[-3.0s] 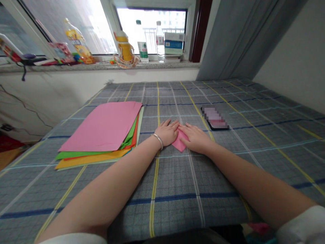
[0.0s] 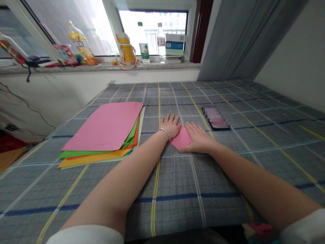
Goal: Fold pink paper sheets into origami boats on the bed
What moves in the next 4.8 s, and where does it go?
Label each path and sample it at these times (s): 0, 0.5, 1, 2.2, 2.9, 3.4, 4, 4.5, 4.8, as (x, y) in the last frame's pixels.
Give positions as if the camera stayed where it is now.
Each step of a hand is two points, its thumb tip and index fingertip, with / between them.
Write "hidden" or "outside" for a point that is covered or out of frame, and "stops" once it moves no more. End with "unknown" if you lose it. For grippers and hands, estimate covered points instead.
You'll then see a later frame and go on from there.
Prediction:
left hand: (181, 124)/(178, 116) (180, 120)/(175, 111) (170, 129)/(170, 119) (163, 139)/(168, 126) (167, 148)/(173, 136) (174, 152)/(175, 147) (175, 153)/(175, 149) (176, 149)/(173, 146) (173, 145)/(168, 146)
right hand: (179, 151)/(185, 124) (179, 151)/(183, 126) (180, 149)/(188, 128) (194, 143)/(193, 129) (190, 149)/(184, 142) (188, 154)/(184, 148) (186, 153)/(184, 150) (187, 144)/(188, 146) (188, 146)/(189, 146)

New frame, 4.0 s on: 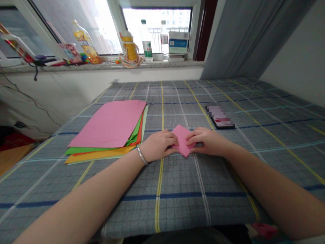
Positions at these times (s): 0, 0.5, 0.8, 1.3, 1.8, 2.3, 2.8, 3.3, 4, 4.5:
left hand: (179, 151)/(178, 147) (179, 147)/(177, 144) (177, 143)/(172, 144) (174, 140)/(170, 142) (179, 139)/(174, 144) (183, 145)/(181, 123) (178, 134)/(179, 130) (176, 133)/(177, 128) (181, 141)/(176, 132) (175, 139)/(173, 134)
right hand: (190, 151)/(188, 148) (191, 142)/(191, 144) (191, 144)/(193, 144) (196, 139)/(197, 142) (190, 141)/(194, 145) (187, 136)/(190, 142) (187, 134)/(193, 140) (186, 132)/(188, 134) (186, 132)/(187, 132) (186, 132)/(184, 132)

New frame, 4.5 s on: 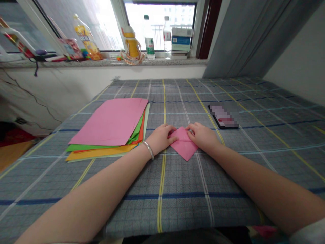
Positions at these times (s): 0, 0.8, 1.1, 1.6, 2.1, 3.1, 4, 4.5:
left hand: (177, 138)/(175, 133) (168, 140)/(164, 143) (166, 140)/(163, 143) (168, 141)/(163, 144) (166, 136)/(160, 143) (182, 137)/(181, 127) unknown
right hand: (188, 131)/(186, 131) (189, 131)/(187, 131) (188, 131)/(187, 131) (189, 131)/(187, 131) (189, 131)/(187, 131) (190, 131)/(188, 131) (197, 137)/(201, 140) (188, 139)/(202, 141)

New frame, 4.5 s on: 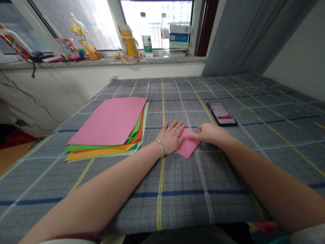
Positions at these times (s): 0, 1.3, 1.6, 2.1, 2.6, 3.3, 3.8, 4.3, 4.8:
folded pink paper: (187, 142) (184, 141) (183, 140) (183, 139) (185, 138) (186, 138) stops
left hand: (186, 137)/(185, 125) (166, 140)/(175, 129) (165, 137)/(174, 132) (179, 138)/(176, 128) (185, 138)/(181, 134) (185, 137)/(179, 142) stops
right hand: (187, 137)/(201, 139) (201, 140)/(208, 138) (198, 140)/(203, 138) (189, 139)/(190, 135) (187, 139)/(184, 128) (187, 138)/(186, 127) (187, 137)/(186, 127) (191, 138)/(189, 125) (195, 134)/(194, 122)

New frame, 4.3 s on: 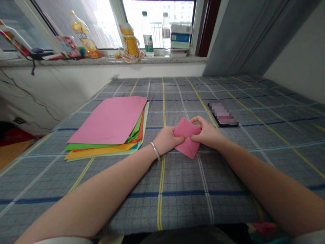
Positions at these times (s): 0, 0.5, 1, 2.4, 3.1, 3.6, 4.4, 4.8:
folded pink paper: (187, 138) (187, 136) (186, 134) (187, 128) (194, 123) (190, 126) stops
left hand: (186, 138)/(181, 142) (185, 137)/(180, 140) (185, 135)/(179, 138) (177, 133)/(176, 134) (174, 130)/(171, 130) (180, 125)/(177, 133) (174, 120)/(171, 128) (173, 121)/(171, 127)
right hand: (192, 138)/(190, 125) (195, 134)/(194, 123) (201, 130)/(199, 120) (194, 123)/(199, 128) (203, 118)/(205, 119) (197, 121)/(200, 123) (204, 118)/(199, 122) (198, 123)/(204, 126)

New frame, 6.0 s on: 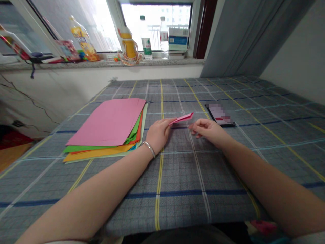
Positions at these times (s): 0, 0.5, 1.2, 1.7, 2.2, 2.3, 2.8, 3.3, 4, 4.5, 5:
folded pink paper: (182, 119) (182, 121) (184, 135) (185, 139) (186, 140) (186, 140) (186, 139) (184, 137) (183, 132) stops
left hand: (172, 125)/(177, 120) (172, 123)/(174, 122) (170, 130)/(174, 128) (175, 134)/(173, 132) (179, 141)/(184, 131) (179, 143)/(184, 132) (178, 150)/(180, 140) (177, 145)/(177, 143) (177, 134)/(173, 138) (175, 131)/(174, 133) (173, 136)/(171, 135)
right hand: (190, 127)/(195, 130) (197, 118)/(197, 116) (195, 130)/(194, 131) (193, 132)/(196, 134) (194, 135)/(186, 134) (195, 135)/(187, 134) (198, 137)/(192, 138) (198, 143)/(186, 140) (188, 133)/(194, 141) (186, 129)/(192, 134) (187, 129)/(190, 132)

